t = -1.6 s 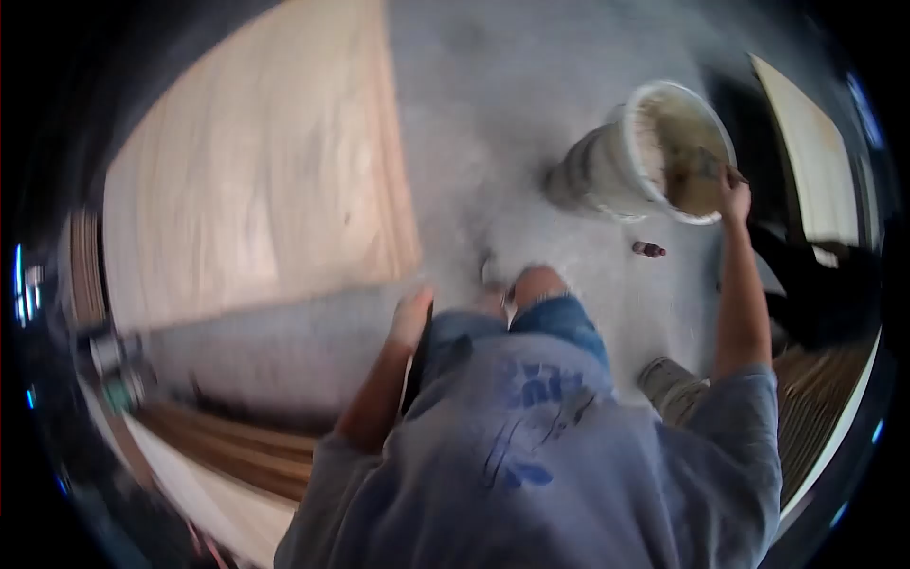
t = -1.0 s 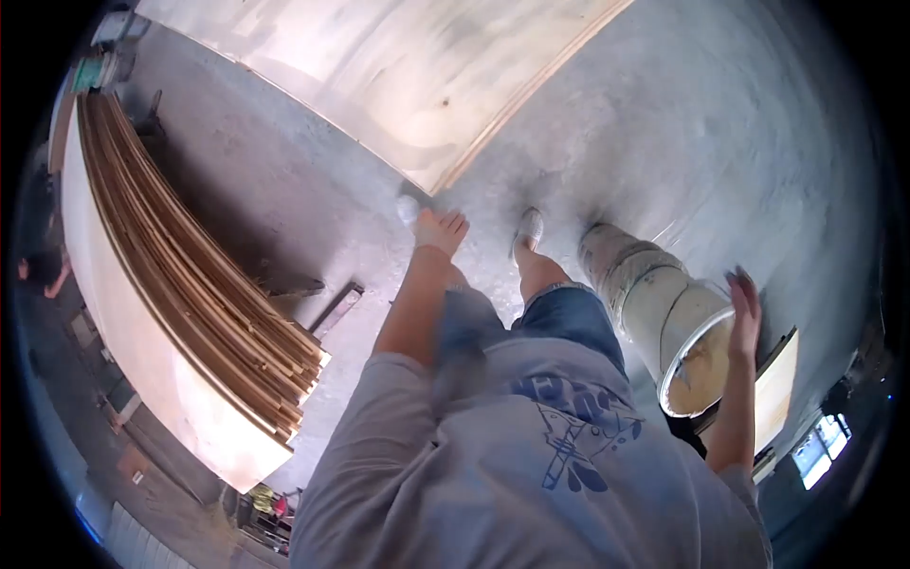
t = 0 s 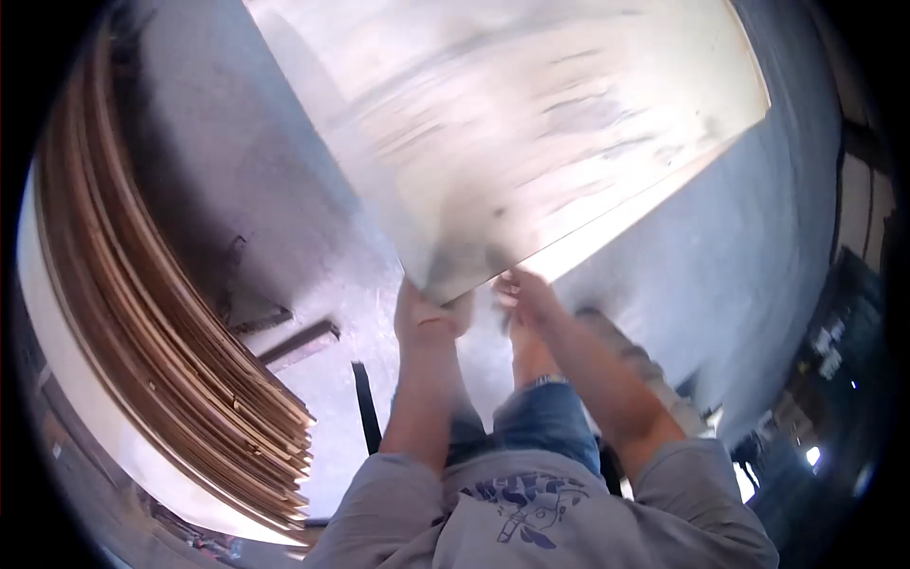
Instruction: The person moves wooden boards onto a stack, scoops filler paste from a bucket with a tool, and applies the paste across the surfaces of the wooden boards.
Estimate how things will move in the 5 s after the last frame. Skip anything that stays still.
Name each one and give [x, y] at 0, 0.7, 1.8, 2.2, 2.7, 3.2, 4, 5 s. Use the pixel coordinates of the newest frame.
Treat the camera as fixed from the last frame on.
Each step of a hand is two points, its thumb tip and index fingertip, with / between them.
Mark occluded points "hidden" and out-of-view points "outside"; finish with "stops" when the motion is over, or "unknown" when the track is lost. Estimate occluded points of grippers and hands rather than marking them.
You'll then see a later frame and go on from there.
putty knife: hidden hidden hidden hidden hidden hidden [699, 489] [671, 431]
plywood sheet: [505, 114] outside outside hidden [101, 458] hidden hidden hidden
left hand: [422, 264]/[441, 250] [348, 277]/[354, 274] [408, 423]/[421, 392] [409, 413]/[434, 398] [291, 526]/[306, 534] [295, 522]/[302, 520] [605, 458]/[607, 455] [624, 474]/[624, 463]

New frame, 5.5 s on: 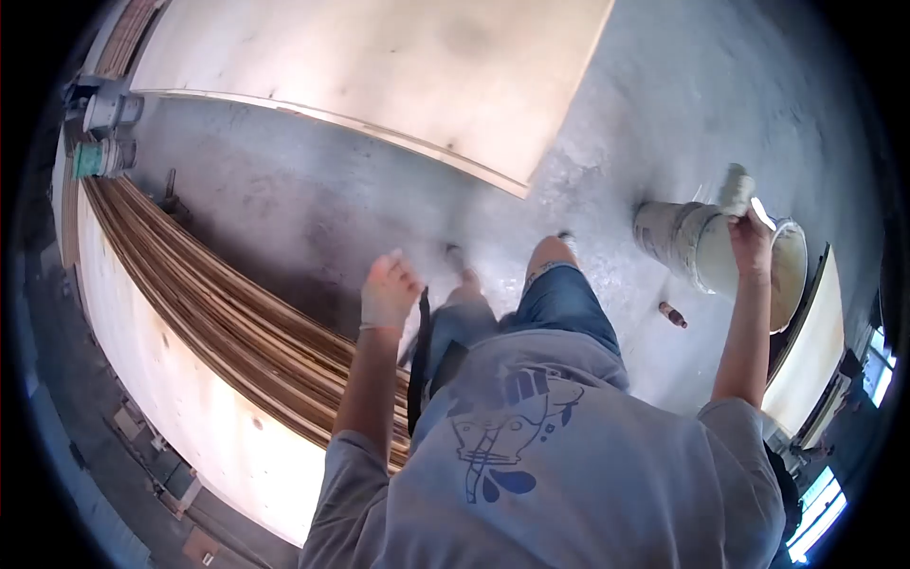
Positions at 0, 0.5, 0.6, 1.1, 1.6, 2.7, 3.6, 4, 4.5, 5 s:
putty knife: [746, 201] [414, 83] [366, 66] outside outside [257, 88] [226, 4] [184, 45] [151, 82] [163, 23]
left hand: [385, 258]/[402, 250] [262, 195]/[278, 192] [237, 179]/[252, 181] [244, 54]/[229, 47] [262, 40]/[242, 34] [163, 127]/[164, 126] [170, 71]/[159, 69] [167, 68]/[158, 68] [136, 99]/[135, 97] [143, 75]/[139, 74]
right hand: [751, 210]/[746, 199] [421, 79]/[421, 79] [373, 62]/[369, 59] outside outside [253, 89]/[261, 88] [219, 1]/[225, 0] [181, 48]/[182, 45] [147, 80]/[153, 78] [160, 24]/[163, 22]

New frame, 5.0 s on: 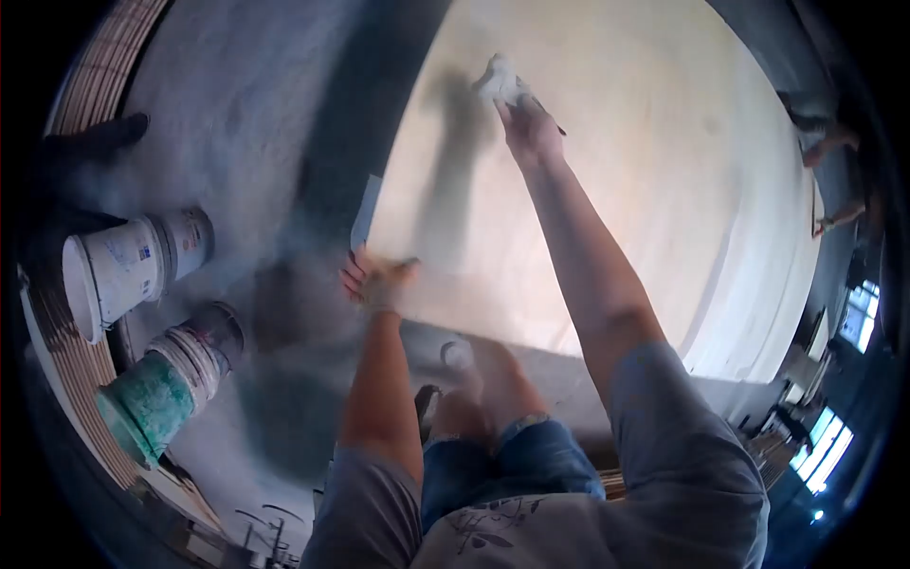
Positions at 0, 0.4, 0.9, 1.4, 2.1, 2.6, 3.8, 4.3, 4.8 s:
putty knife: [512, 91] [474, 48] [410, 275] [379, 333] outside outside outside outside outside
left hand: [412, 266]/[356, 245] [412, 268]/[357, 247] [316, 347]/[314, 333] [352, 439]/[361, 425] outside outside outside [615, 543]/[613, 546] [666, 545]/[666, 549]
right hand: [524, 100]/[515, 88] [475, 39]/[487, 42] [426, 278]/[425, 266] [378, 338]/[376, 328] outside outside outside outside outside

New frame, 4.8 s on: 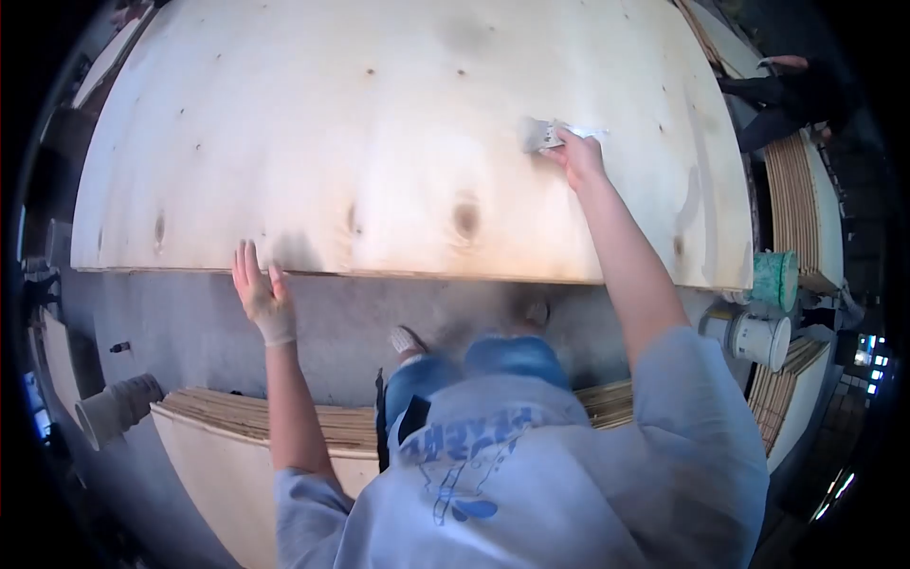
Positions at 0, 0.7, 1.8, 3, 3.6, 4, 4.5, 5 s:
putty knife: [552, 137] [411, 8] [194, 214] [154, 75] [87, 265] [65, 253] [67, 257] [40, 344]
left hand: [273, 266]/[250, 247] [230, 141]/[214, 130] [101, 251]/[96, 241] [88, 205]/[85, 196] [75, 252]/[76, 243] [72, 307]/[72, 301] [86, 353]/[90, 352] [75, 382]/[78, 381]
right hand: [563, 129]/[558, 128] outside/[419, 2] [187, 210]/[201, 201] [150, 68]/[159, 66] [87, 269]/[86, 262] [62, 252]/[66, 246] [65, 256]/[66, 251] [37, 337]/[39, 342]

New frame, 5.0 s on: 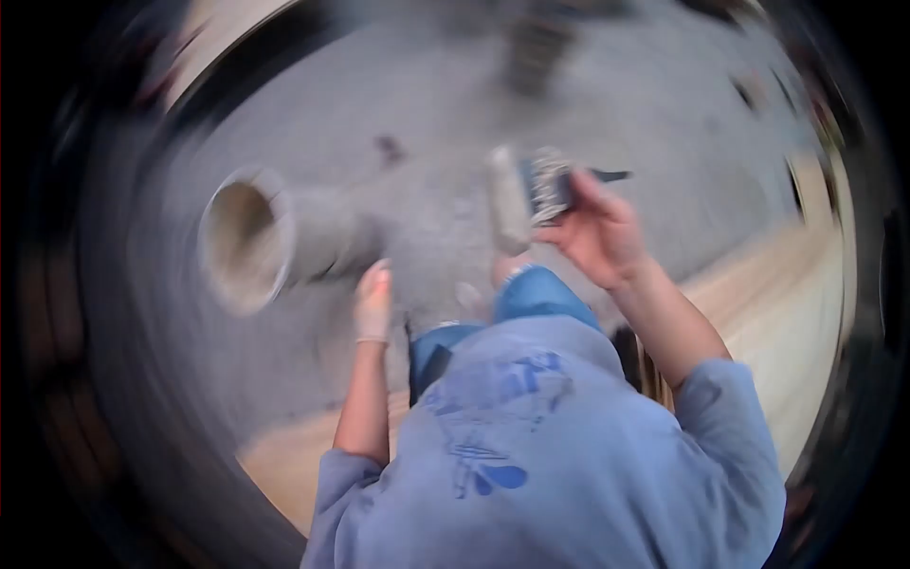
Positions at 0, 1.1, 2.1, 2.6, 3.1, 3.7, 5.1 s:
plywood sheet: [284, 469] [284, 469] [490, 493] [509, 539] [449, 561] outside [793, 446]
left hand: [387, 275]/[387, 266] [506, 404]/[500, 410] [539, 432]/[521, 423] [570, 443]/[583, 428] [555, 387]/[570, 379] [590, 429]/[580, 403] [728, 360]/[724, 374]
right hand: [586, 171]/[545, 167] [367, 423]/[368, 414] [479, 452]/[481, 447] [407, 441]/[412, 433] [321, 454]/[341, 445] [327, 527]/[341, 523] [740, 385]/[749, 387]

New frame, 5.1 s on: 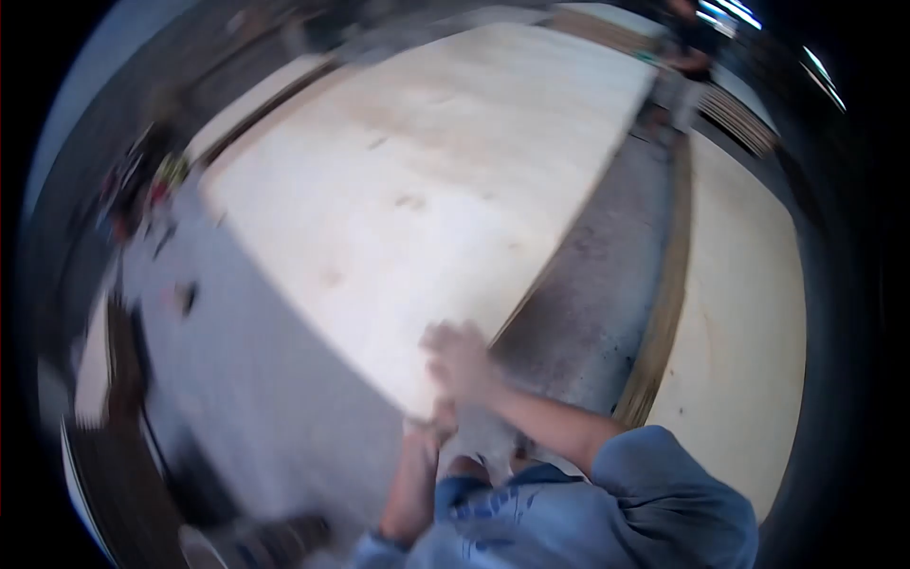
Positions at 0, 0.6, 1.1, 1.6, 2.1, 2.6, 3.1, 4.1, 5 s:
putty knife: hidden hidden hidden outside outside outside [714, 447] [740, 359] [725, 293]
plywood sheet: [434, 185] [483, 206] [641, 264] stops
left hand: [422, 385]/[437, 369] [426, 428]/[466, 428] outside outside outside [643, 453]/[637, 456] [691, 375]/[682, 378] [725, 288]/[728, 275] [728, 300]/[731, 281]
right hand: [434, 367]/[427, 342] [471, 420]/[475, 404] outside outside outside outside [702, 455]/[703, 455] [734, 369]/[730, 373] [711, 300]/[718, 300]

